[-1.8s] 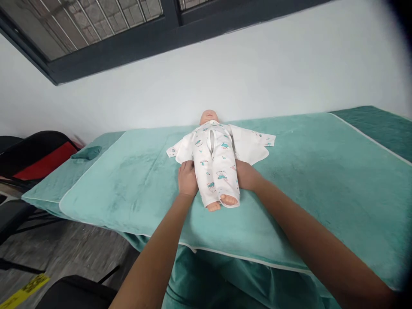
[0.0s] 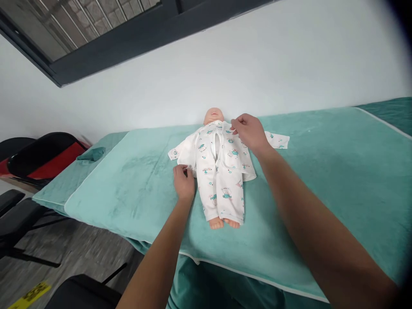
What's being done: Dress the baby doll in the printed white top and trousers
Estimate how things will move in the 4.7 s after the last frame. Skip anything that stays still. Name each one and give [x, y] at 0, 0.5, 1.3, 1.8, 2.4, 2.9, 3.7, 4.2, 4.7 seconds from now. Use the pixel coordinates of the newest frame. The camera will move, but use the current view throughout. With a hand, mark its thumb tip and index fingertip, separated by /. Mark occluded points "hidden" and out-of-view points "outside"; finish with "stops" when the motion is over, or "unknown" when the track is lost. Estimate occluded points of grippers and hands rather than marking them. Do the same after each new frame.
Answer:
left hand: [188, 170]/[188, 168] [192, 167]/[188, 163] [191, 168]/[191, 165] [190, 169]/[192, 165] [191, 169]/[193, 166] [187, 167]/[185, 163] [212, 157]/[203, 148] [213, 146]/[213, 149] [203, 125]/[205, 130]
right hand: [233, 122]/[235, 127] [226, 130]/[223, 128] [230, 130]/[227, 128] [231, 133]/[229, 131] [226, 126]/[223, 124] [229, 131]/[233, 135] [218, 123]/[225, 126] [224, 125]/[224, 126] [226, 121]/[225, 122]

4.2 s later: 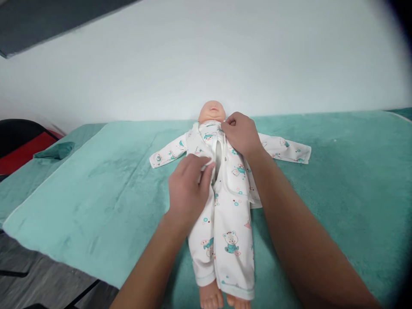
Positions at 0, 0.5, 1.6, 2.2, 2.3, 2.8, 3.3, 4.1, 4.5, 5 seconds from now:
printed white baby top: [221, 155] [219, 154] [212, 157] stops
left hand: [209, 163]/[208, 166] [196, 125]/[198, 131] [203, 120]/[207, 123] [205, 122]/[207, 123] [205, 121]/[207, 123] [207, 121]/[207, 124] [209, 125]/[208, 123] [206, 127]/[208, 124] stops
right hand: [225, 126]/[226, 128] [228, 121]/[227, 123] [214, 119]/[215, 122] [209, 122]/[209, 125] [209, 122]/[209, 126] [210, 124]/[208, 127] [208, 127]/[208, 126] [211, 126]/[211, 122] stops

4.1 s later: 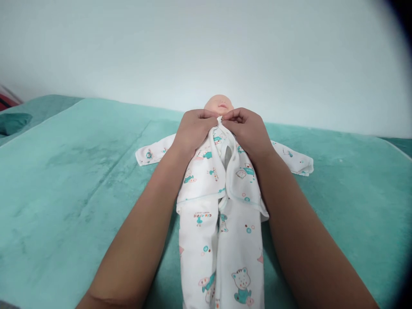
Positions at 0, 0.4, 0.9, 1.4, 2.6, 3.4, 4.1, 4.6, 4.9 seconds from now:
left hand: [218, 125]/[220, 122] [218, 124]/[219, 122] [218, 126]/[220, 125] [216, 127]/[219, 118] [220, 122]/[220, 125] [210, 122]/[218, 117] [207, 138]/[212, 132] [212, 137]/[212, 140] [214, 131]/[213, 135]
right hand: [223, 124]/[225, 121] [223, 125]/[226, 120] [222, 125]/[225, 121] [224, 128]/[226, 120] [225, 121]/[227, 119] [237, 121]/[229, 120] [227, 139]/[229, 144] [222, 134]/[221, 138] [223, 134]/[223, 135]

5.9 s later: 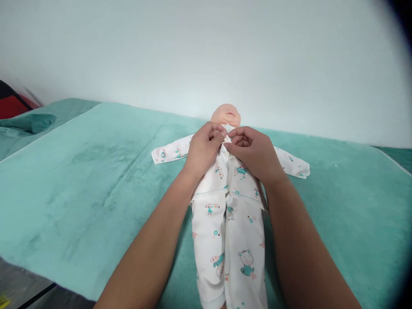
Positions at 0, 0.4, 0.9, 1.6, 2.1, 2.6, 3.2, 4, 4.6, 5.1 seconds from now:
left hand: [228, 133]/[227, 134] [229, 136]/[226, 132] [226, 136]/[222, 130] [229, 137]/[221, 133] [226, 140]/[223, 140] [231, 155]/[226, 161] [237, 160]/[232, 164] [236, 158]/[230, 160] [228, 166]/[233, 157] [226, 165]/[234, 159]
right hand: [226, 145]/[227, 139] [225, 145]/[224, 136] [228, 144]/[227, 136] [229, 145]/[228, 136] [227, 143]/[235, 148] [232, 165]/[234, 166] [241, 159]/[242, 163] [235, 165]/[236, 159] [230, 170]/[235, 161] [234, 162]/[235, 160]

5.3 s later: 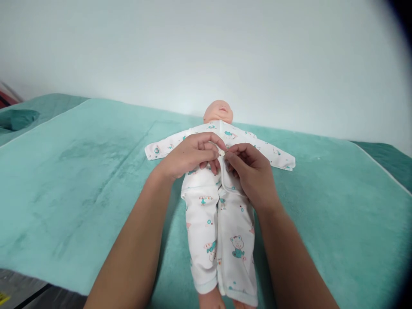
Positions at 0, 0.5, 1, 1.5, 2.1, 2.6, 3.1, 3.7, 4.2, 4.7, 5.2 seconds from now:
left hand: [216, 157]/[224, 152] [197, 135]/[200, 131] [190, 135]/[196, 130] [219, 145]/[227, 146] [187, 135]/[190, 130] [151, 161]/[147, 150] [148, 160]/[151, 150] [141, 151]/[142, 140] [143, 151]/[145, 144] [153, 146]/[154, 141] [151, 147]/[153, 148]
right hand: [227, 153]/[228, 155] [214, 187]/[204, 185] [205, 185]/[206, 194] [193, 193]/[193, 199] [230, 159]/[222, 154] [281, 165]/[285, 155] [282, 159]/[280, 153] [291, 158]/[288, 152] [297, 157]/[294, 150] [269, 160]/[271, 146] [265, 162]/[276, 148]

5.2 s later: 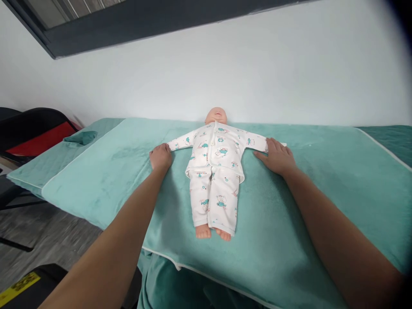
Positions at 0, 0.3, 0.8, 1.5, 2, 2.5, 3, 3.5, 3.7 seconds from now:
left hand: [166, 146]/[168, 148] [166, 149]/[167, 146] [176, 172]/[179, 165] stops
right hand: [255, 151]/[267, 139] [261, 152]/[272, 142] [215, 185]/[211, 174] [190, 177]/[188, 179] [213, 223]/[207, 220] [192, 235]/[190, 239] [224, 239]/[227, 227] [240, 250]/[242, 253] [251, 245]/[250, 251]

